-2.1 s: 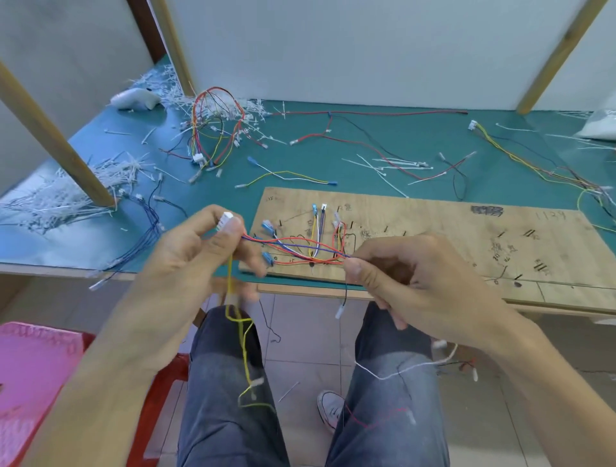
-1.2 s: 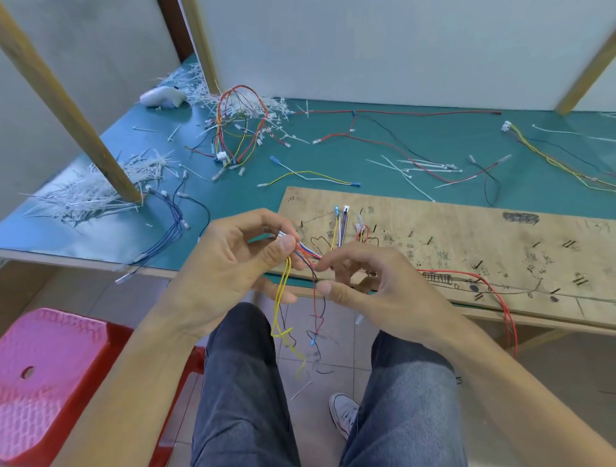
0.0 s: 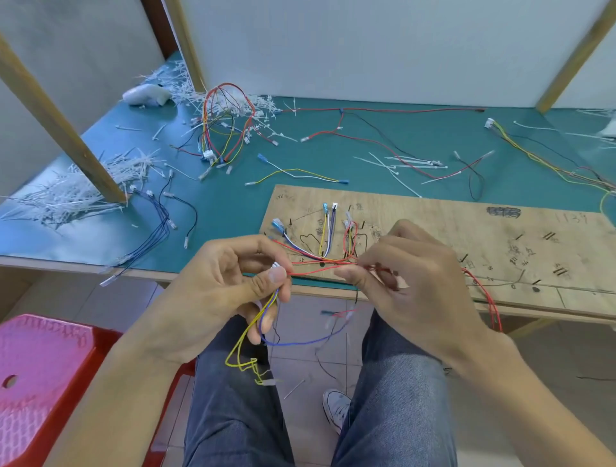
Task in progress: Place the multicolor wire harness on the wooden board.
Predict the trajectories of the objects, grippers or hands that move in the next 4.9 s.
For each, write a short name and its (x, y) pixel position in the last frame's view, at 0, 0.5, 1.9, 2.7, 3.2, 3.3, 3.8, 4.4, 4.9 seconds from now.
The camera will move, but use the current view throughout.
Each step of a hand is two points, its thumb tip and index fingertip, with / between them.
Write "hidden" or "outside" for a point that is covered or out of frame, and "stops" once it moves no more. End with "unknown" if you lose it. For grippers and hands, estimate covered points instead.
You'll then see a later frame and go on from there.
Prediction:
multicolor wire harness: (308, 273) (310, 252) (271, 242) (279, 244) (309, 257) (314, 259) (320, 259) (330, 268) (338, 268)
left hand: (284, 276)/(287, 275) (261, 257)/(266, 258) (262, 227)/(261, 224) (265, 238)/(262, 238) (266, 237)/(264, 237) (264, 238)/(263, 242) (262, 240)/(263, 232) (325, 220)/(327, 218) (359, 240)/(352, 220)
right hand: (340, 265)/(361, 274) (412, 245)/(411, 267) (274, 251)/(281, 238) (291, 234)/(294, 222) (392, 277)/(390, 274) (410, 285)/(407, 279) (395, 278)/(393, 279) (396, 297)/(396, 292) (397, 299)/(396, 288)

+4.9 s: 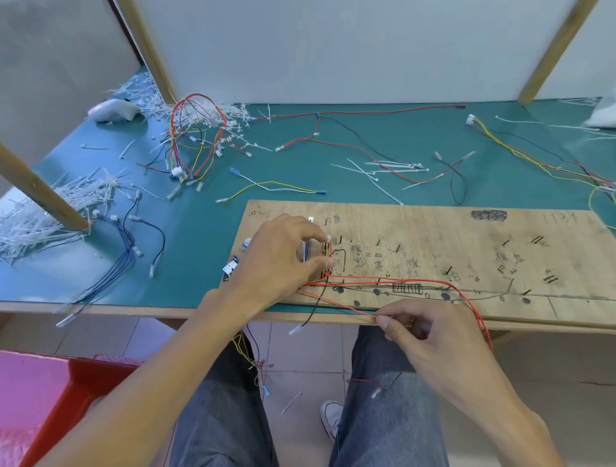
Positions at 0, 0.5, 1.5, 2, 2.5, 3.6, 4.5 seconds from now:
multicolor wire harness: (313, 291) (314, 290) (339, 287) (338, 285) (334, 285) stops
left hand: (334, 258)/(326, 236) (330, 261)/(329, 244) (328, 278)/(343, 253) (324, 305)/(332, 290) (321, 243)/(324, 238) (322, 249)/(327, 239) (323, 268)/(328, 243)
right hand: (378, 321)/(375, 310) (378, 320)/(376, 311) (389, 290)/(396, 274) (387, 283)/(394, 282) (387, 288)/(395, 284) (389, 288)/(403, 293) (395, 284)/(401, 290)

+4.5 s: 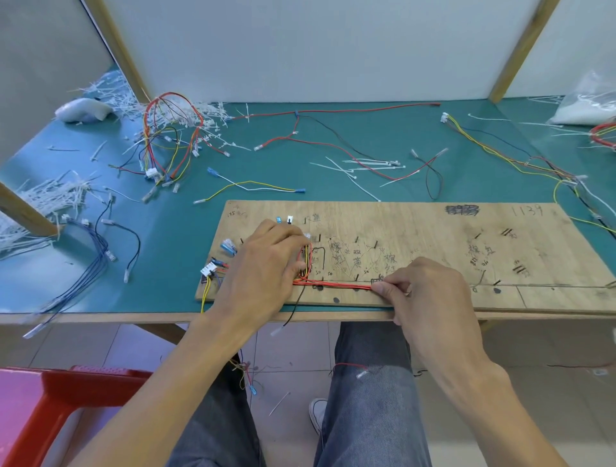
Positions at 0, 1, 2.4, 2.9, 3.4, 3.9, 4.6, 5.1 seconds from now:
multicolor wire harness: (310, 283) (312, 284) (331, 284) (331, 283) (327, 284) (327, 282) (328, 281) (348, 281)
left hand: (303, 266)/(306, 242) (285, 279)/(306, 248) (317, 282)/(309, 261) (316, 284)/(309, 263) (317, 275)/(311, 259) (320, 277)/(308, 264) (319, 276)/(322, 265) (301, 286)/(334, 270)
right hand: (373, 280)/(379, 286) (374, 282)/(381, 289) (443, 287)/(447, 263) (435, 283)/(432, 286) (438, 285)/(444, 280) (421, 317)/(422, 288) (411, 240)/(422, 265) (407, 244)/(421, 267)

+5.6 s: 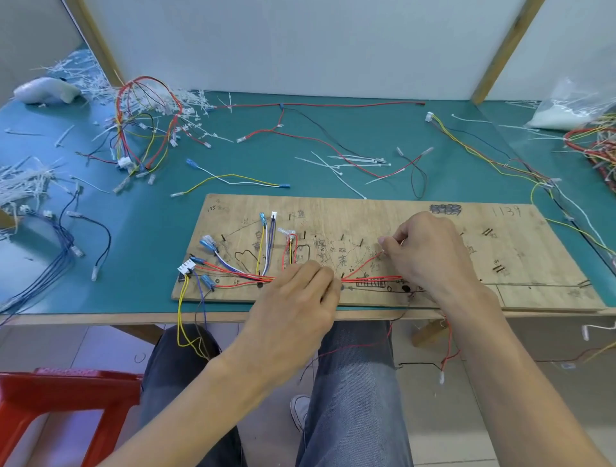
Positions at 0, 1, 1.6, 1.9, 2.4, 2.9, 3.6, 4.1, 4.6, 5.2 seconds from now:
multicolor wire harness: (345, 279) (342, 280) (308, 280) stops
left hand: (315, 297)/(329, 284) (316, 308)/(329, 284) (343, 368)/(355, 350) (342, 346)/(340, 352) (296, 319)/(294, 326) (303, 222)/(311, 228) (299, 229)/(303, 229) (313, 234)/(303, 237) (291, 238)/(287, 236) (294, 235)/(295, 235)
right hand: (380, 234)/(394, 252) (356, 256)/(356, 247) (355, 254)/(360, 263) (351, 266)/(350, 266) (343, 276)/(339, 273) (344, 279)/(341, 275) (319, 299)/(325, 303) (328, 315)/(335, 316) stops

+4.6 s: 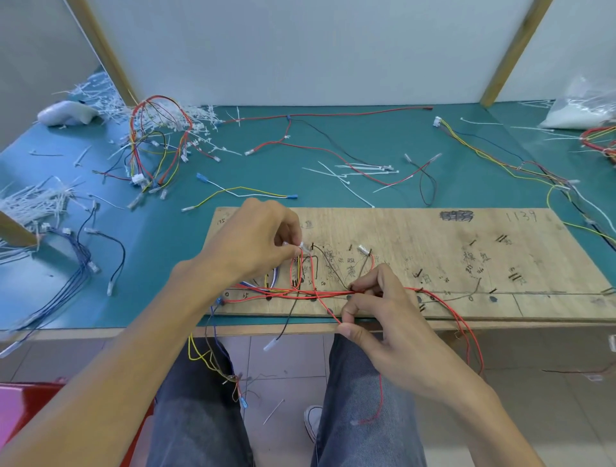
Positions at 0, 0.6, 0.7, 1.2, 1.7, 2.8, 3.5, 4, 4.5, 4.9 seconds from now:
multicolor wire harness: (316, 294) (313, 293) (312, 293) (313, 296) (316, 293) (333, 293) (329, 293) (328, 293) (314, 292) (314, 292)
left hand: (298, 250)/(294, 248) (301, 247)/(302, 246) (300, 247)/(299, 245) (298, 289)/(300, 266) (301, 290)/(303, 273) (301, 303)/(320, 296) (305, 302)/(320, 296) (303, 297)/(320, 291) (292, 272)/(312, 248) (277, 288)/(321, 251)
right hand: (339, 327)/(347, 329) (339, 328)/(347, 330) (339, 328)/(347, 331) (343, 326)/(349, 330) (350, 323)/(357, 329) (429, 292)/(423, 291) (454, 314)/(452, 309) (464, 352)/(443, 317) (466, 353)/(443, 318) (455, 329)/(443, 314)

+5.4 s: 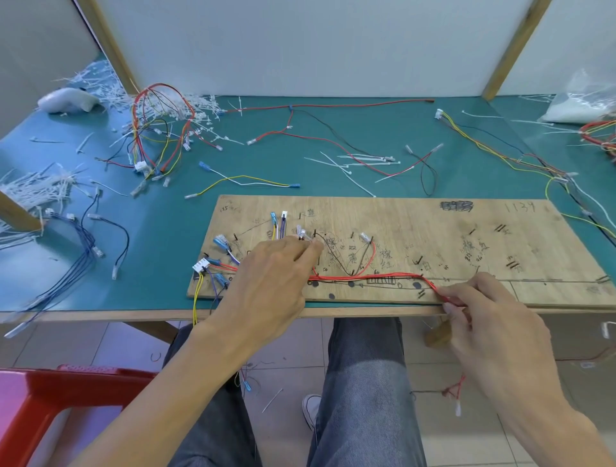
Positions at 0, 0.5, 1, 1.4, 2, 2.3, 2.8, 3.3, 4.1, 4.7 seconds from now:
multicolor wire harness: (318, 278) (319, 279) (321, 279) (322, 278) (325, 279) (326, 279) (326, 277) (325, 278) (306, 277) (298, 278)
left hand: (285, 282)/(312, 249) (290, 281)/(315, 258) (288, 282)/(314, 260) (305, 275)/(317, 261) (309, 279)/(312, 275) (310, 277)/(313, 275) (313, 279)/(313, 271) (310, 283)/(314, 268) (226, 279)/(233, 269) (220, 259)/(221, 257)
right hand: (455, 308)/(443, 297) (450, 303)/(446, 302) (438, 276)/(440, 289) (433, 271)/(433, 279) (446, 287)/(450, 283) (407, 274)/(408, 278) (411, 268)/(421, 265) (411, 269)/(424, 279) (410, 272)/(412, 274) (410, 274)/(407, 273)

